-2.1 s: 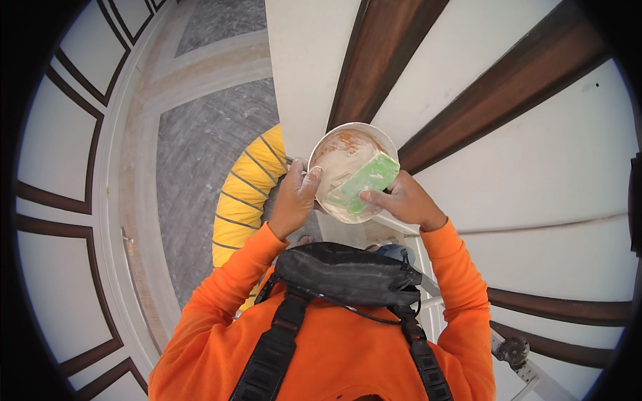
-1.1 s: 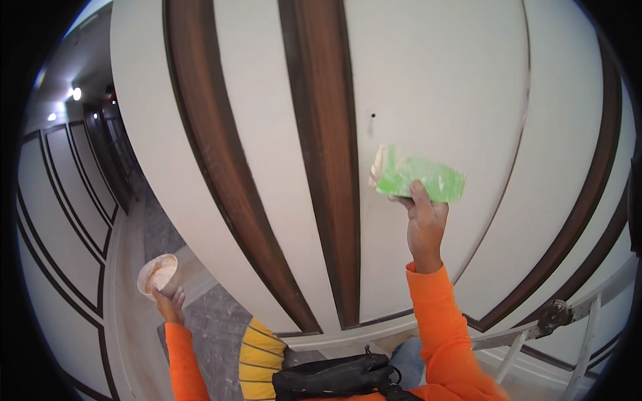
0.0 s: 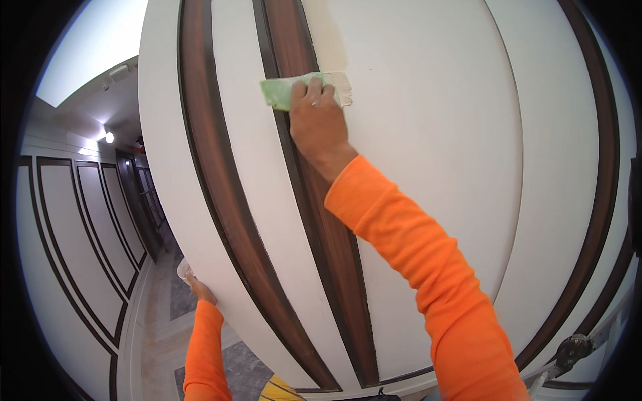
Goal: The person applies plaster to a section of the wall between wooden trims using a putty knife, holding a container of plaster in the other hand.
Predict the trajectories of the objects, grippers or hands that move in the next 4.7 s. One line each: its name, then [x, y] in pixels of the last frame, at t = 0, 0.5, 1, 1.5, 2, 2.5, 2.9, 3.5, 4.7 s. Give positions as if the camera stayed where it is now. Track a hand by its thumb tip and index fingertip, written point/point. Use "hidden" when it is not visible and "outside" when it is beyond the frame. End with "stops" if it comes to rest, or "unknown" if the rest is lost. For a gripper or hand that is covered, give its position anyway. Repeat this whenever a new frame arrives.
green putty knife: [298, 89] [388, 46] [349, 72] [377, 197] [379, 149] [362, 149] [352, 98] [382, 236] [362, 129]
right hand: [301, 104]/[307, 91] [382, 56]/[379, 57] [371, 65]/[344, 63] [397, 188]/[370, 191] [381, 165]/[375, 145] [357, 169]/[357, 167] [373, 100]/[348, 89] [400, 227]/[376, 226] [385, 126]/[352, 118]

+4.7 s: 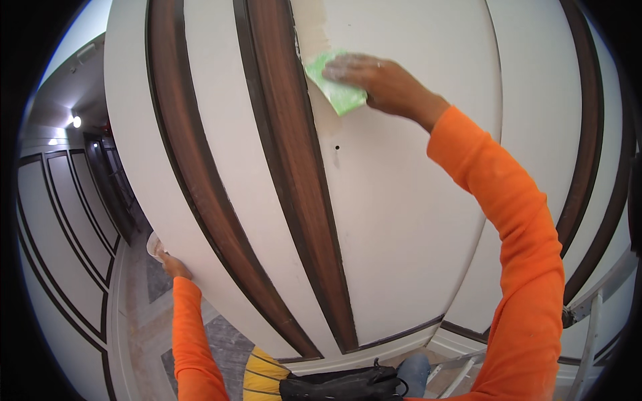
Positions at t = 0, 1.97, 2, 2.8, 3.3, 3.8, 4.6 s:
green putty knife: [335, 83] [358, 61] [363, 39] [367, 205] [360, 244] [355, 202] [303, 152]
right hand: [358, 81]/[325, 72] [369, 71]/[343, 56] [366, 48]/[342, 32] [379, 214]/[357, 192] [377, 238]/[355, 222] [369, 201]/[347, 187] [307, 171]/[310, 139]

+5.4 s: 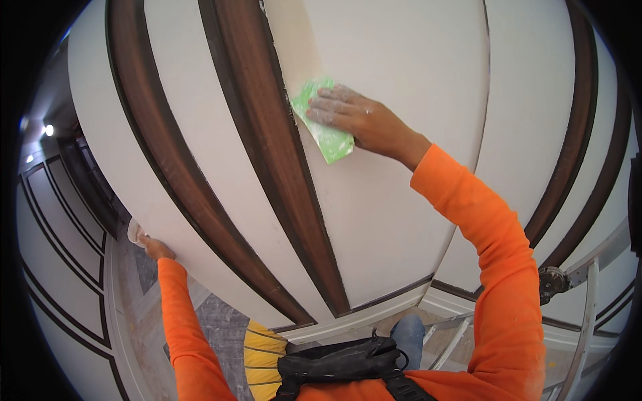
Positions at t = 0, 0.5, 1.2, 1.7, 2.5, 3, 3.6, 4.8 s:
green putty knife: [323, 120] [322, 91] [314, 70] [335, 128] [340, 186] [332, 95] [336, 132] [344, 128]
right hand: [336, 120]/[309, 113] [336, 90]/[311, 79] [327, 74]/[298, 58] [351, 132]/[322, 119] [355, 180]/[327, 175] [356, 96]/[318, 85] [351, 138]/[327, 121] [358, 134]/[332, 112]

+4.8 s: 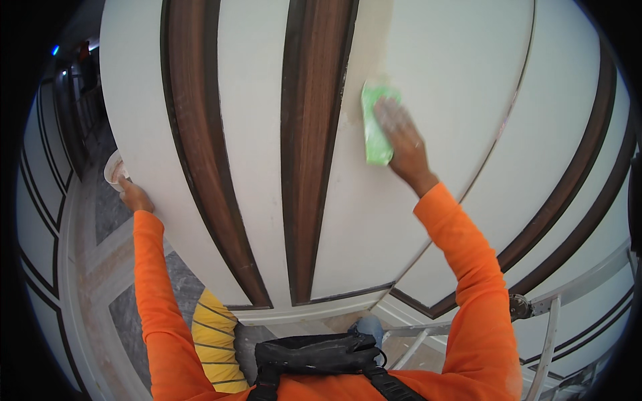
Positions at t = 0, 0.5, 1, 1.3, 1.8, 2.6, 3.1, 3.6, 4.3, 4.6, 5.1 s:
green putty knife: [379, 123] [380, 95] [349, 238] [340, 250] [281, 269] [269, 288] [339, 255] [367, 184] [331, 139] [373, 132] [352, 178]
round white plaster container: [116, 170] [115, 171] [111, 182] [120, 243] [249, 282] [260, 280] [212, 300] [105, 202] [110, 172] [120, 164] [121, 167]
left hand: [120, 175]/[131, 183] [118, 176]/[130, 184] [111, 190]/[123, 188] [122, 268]/[127, 256] [222, 297]/[227, 286] [245, 293]/[245, 295] [192, 311]/[196, 301] [99, 205]/[109, 197] [116, 174]/[128, 165] [121, 168]/[136, 168] [123, 172]/[135, 167]
right hand: [387, 133]/[376, 105] [386, 106]/[378, 73] [351, 249]/[346, 227] [348, 243]/[336, 241] [283, 273]/[280, 271] [269, 287]/[269, 289] [353, 249]/[339, 244] [358, 189]/[372, 170] [325, 156]/[335, 129] [381, 142]/[376, 118] [363, 186]/[348, 173]

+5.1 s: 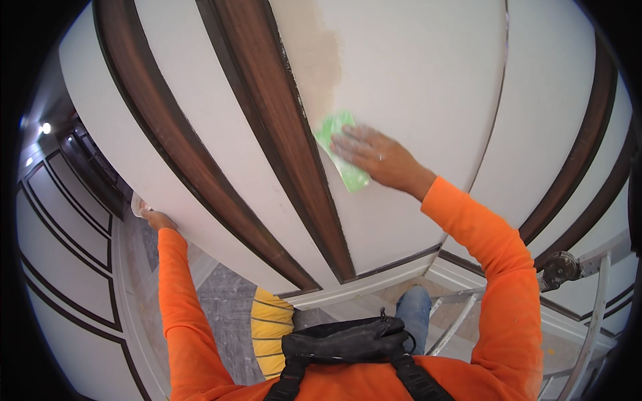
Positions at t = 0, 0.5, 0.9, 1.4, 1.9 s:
green putty knife: [343, 150] [323, 101] [346, 132] [345, 164] [327, 79]
right hand: [359, 156]/[337, 147] [340, 105]/[316, 91] [363, 134]/[340, 123] [361, 166]/[336, 159] [348, 81]/[317, 69]

